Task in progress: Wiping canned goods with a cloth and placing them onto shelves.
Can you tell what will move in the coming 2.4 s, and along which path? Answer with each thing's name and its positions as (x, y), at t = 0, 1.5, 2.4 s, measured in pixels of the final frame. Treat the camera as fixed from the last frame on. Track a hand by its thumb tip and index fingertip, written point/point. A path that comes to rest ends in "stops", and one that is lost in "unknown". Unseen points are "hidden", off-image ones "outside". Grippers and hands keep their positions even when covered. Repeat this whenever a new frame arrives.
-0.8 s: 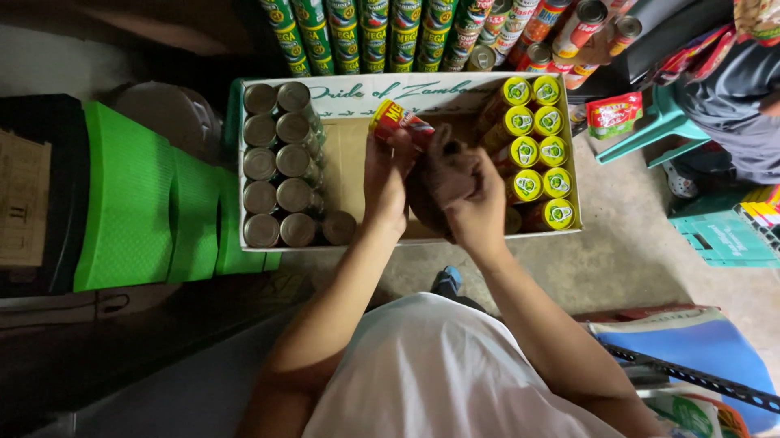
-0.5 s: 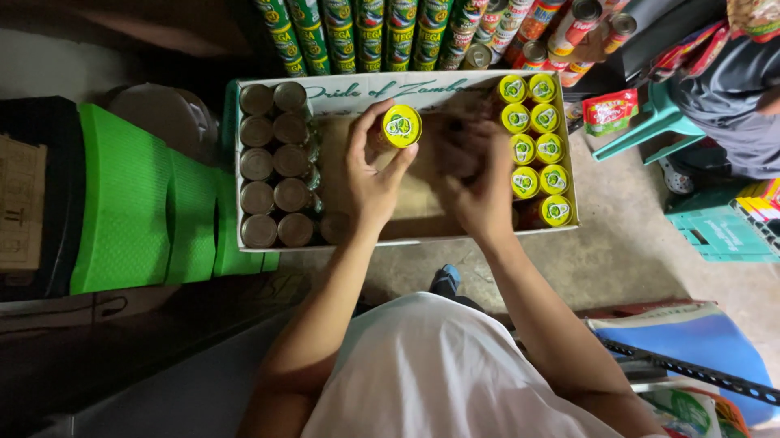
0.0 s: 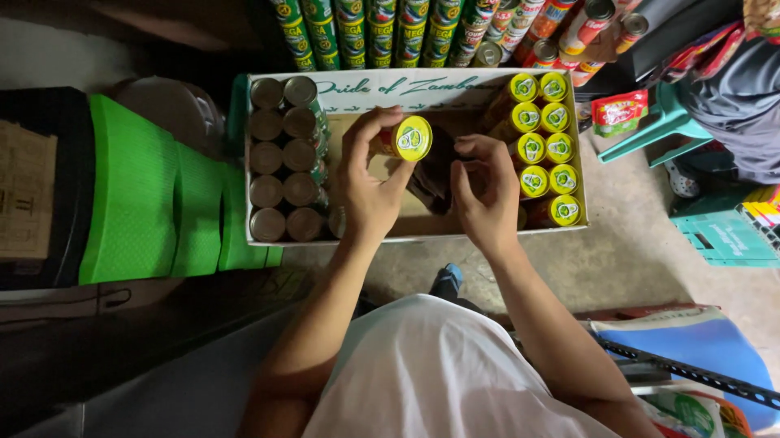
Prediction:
red can with yellow lid: (407, 137) (417, 168) (409, 178)
dark brown cloth: (436, 173) (452, 191) (441, 177)
left hand: (420, 148)/(397, 114) (418, 191)/(418, 143) (423, 191)/(416, 158)
right hand: (454, 163)/(458, 149) (436, 195)/(459, 187) (434, 179)/(451, 176)

